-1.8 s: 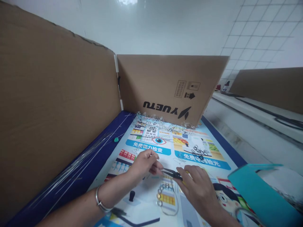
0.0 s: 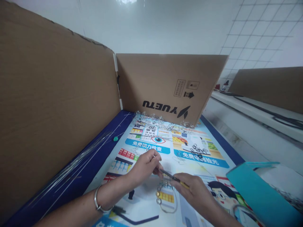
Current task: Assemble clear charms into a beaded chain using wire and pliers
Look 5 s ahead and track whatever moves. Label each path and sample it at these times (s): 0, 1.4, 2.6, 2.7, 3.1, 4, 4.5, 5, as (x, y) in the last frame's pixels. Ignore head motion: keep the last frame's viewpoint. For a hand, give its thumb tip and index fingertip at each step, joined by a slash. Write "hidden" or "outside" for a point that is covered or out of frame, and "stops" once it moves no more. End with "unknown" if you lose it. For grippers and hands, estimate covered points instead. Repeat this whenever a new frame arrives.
needle-nose pliers with yellow handles: (175, 180) (172, 179) (171, 181) (171, 181) (171, 181) (170, 186) (182, 165) (189, 160)
clear charm on thin wire: (159, 168) (157, 172) (157, 174) (157, 174) (157, 172) (160, 178) (148, 167) hidden
left hand: (161, 157)/(160, 161) (162, 160)/(159, 163) (162, 163)/(160, 166) (162, 162)/(160, 166) (161, 161)/(160, 166) (162, 170)/(162, 174) (145, 167)/(145, 170) (162, 170)/(162, 174)
right hand: (173, 181)/(175, 187) (178, 180)/(174, 174) (179, 182)/(173, 176) (178, 182)/(174, 176) (173, 185)/(173, 180) (171, 188)/(174, 185) (180, 168)/(178, 167) (187, 163)/(183, 168)

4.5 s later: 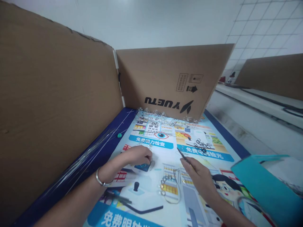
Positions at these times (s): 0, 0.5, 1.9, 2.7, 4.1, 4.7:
needle-nose pliers with yellow handles: (185, 159) (192, 153) (188, 156) (185, 166) (179, 169) (178, 171)
clear charm on thin wire: hidden hidden (182, 161) (177, 168) (160, 164) (160, 165)
left hand: (148, 162)/(149, 164) (165, 164)/(165, 167) (179, 163)/(182, 164) (181, 165)/(175, 168) (160, 155)/(156, 156) (162, 156)/(158, 158)
right hand: (183, 162)/(181, 161) (190, 156)/(186, 161) (186, 160)/(184, 160) (179, 170)/(180, 173) (186, 170)/(182, 165) (185, 171)/(180, 166)

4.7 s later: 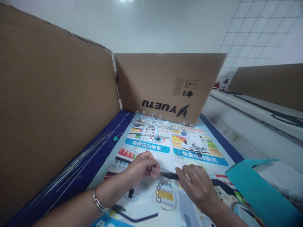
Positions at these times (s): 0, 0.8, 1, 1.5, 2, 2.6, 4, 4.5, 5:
needle-nose pliers with yellow handles: (174, 176) (174, 177) (174, 177) (174, 177) (173, 176) (175, 173) (169, 181) (169, 178) (171, 177)
left hand: (157, 161)/(154, 163) (158, 162)/(155, 163) (158, 162)/(155, 163) (160, 161)/(156, 164) (160, 163)/(159, 167) (157, 159)/(154, 162) (161, 165)/(156, 169) (161, 163)/(157, 166) (156, 155)/(154, 159)
right hand: (181, 176)/(176, 171) (182, 176)/(176, 172) (183, 177)/(177, 172) (181, 176)/(176, 172) (176, 178)/(177, 175) (175, 175)/(175, 170) (180, 182)/(171, 175) (173, 182)/(172, 174) (171, 181)/(171, 174)

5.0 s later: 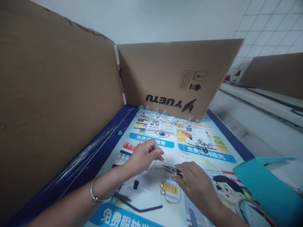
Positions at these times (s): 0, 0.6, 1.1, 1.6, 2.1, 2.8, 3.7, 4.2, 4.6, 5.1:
needle-nose pliers with yellow handles: (176, 172) (184, 161) (193, 153) (193, 154) (194, 155) (186, 165) (184, 164) (182, 169) stops
clear charm on thin wire: (158, 160) (149, 156) hidden hidden hidden hidden hidden hidden hidden hidden
clear charm on thin wire: hidden hidden hidden (180, 165) (182, 164) (177, 168) (165, 156) (165, 161) (160, 162) (160, 163)
left hand: (161, 150)/(159, 153) (142, 158)/(143, 161) (153, 156)/(153, 160) (179, 167)/(177, 167) (176, 168)/(179, 166) (176, 167)/(176, 167) (163, 147)/(161, 151) (164, 150)/(162, 154) (165, 152)/(161, 155) (164, 153)/(162, 156)
right hand: (176, 176)/(176, 169) (183, 163)/(180, 162) (191, 156)/(186, 158) (192, 158)/(189, 162) (193, 158)/(192, 165) (180, 169)/(180, 172) (186, 166)/(185, 160) (187, 168)/(184, 164) stops

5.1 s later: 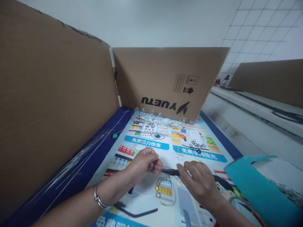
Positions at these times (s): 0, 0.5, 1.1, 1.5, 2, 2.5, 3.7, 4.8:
needle-nose pliers with yellow handles: (176, 172) (176, 173) (174, 171) (175, 172) (172, 174) (168, 176) (169, 175) (179, 165)
clear charm on thin wire: (155, 166) (156, 166) (159, 165) (160, 166) (153, 165) (155, 168) (155, 164) (146, 160)
left hand: (159, 156)/(156, 159) (160, 156)/(157, 160) (162, 156)/(159, 160) (163, 159)/(160, 162) (157, 154)/(155, 155) (159, 160)/(159, 161) (162, 157)/(159, 161) (140, 163)/(141, 164)
right hand: (182, 171)/(178, 167) (182, 172)/(177, 168) (176, 174)/(178, 171) (175, 177)/(178, 175) (179, 175)/(174, 168) (180, 178)/(172, 171) (172, 179)/(172, 172) (176, 167)/(175, 165)

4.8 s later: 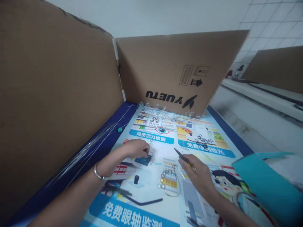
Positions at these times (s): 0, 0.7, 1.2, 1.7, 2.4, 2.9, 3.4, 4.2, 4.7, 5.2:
needle-nose pliers with yellow handles: (184, 158) (187, 153) (189, 152) (186, 156) (179, 164) (178, 166) (176, 169) (176, 166) (175, 172) (174, 174)
clear charm on thin wire: hidden (178, 161) (181, 156) (171, 158) (160, 157) (161, 159) (161, 161) (161, 159) (161, 164) (161, 166)
left hand: (145, 155)/(146, 156) (175, 165)/(174, 166) (174, 161)/(176, 164) (170, 153)/(170, 158) (163, 150)/(160, 153) (161, 154)/(160, 155) (163, 154)/(161, 157) (159, 157)/(161, 161) (161, 159)/(161, 160) (161, 162)/(162, 163)
right hand: (181, 160)/(180, 158) (186, 155)/(183, 157) (187, 155)/(184, 157) (184, 158)/(182, 155) (184, 165)/(181, 159) (184, 167)/(179, 161) (179, 171)/(178, 166) (177, 170)/(177, 166) (184, 173)/(177, 167) (182, 174)/(176, 168)

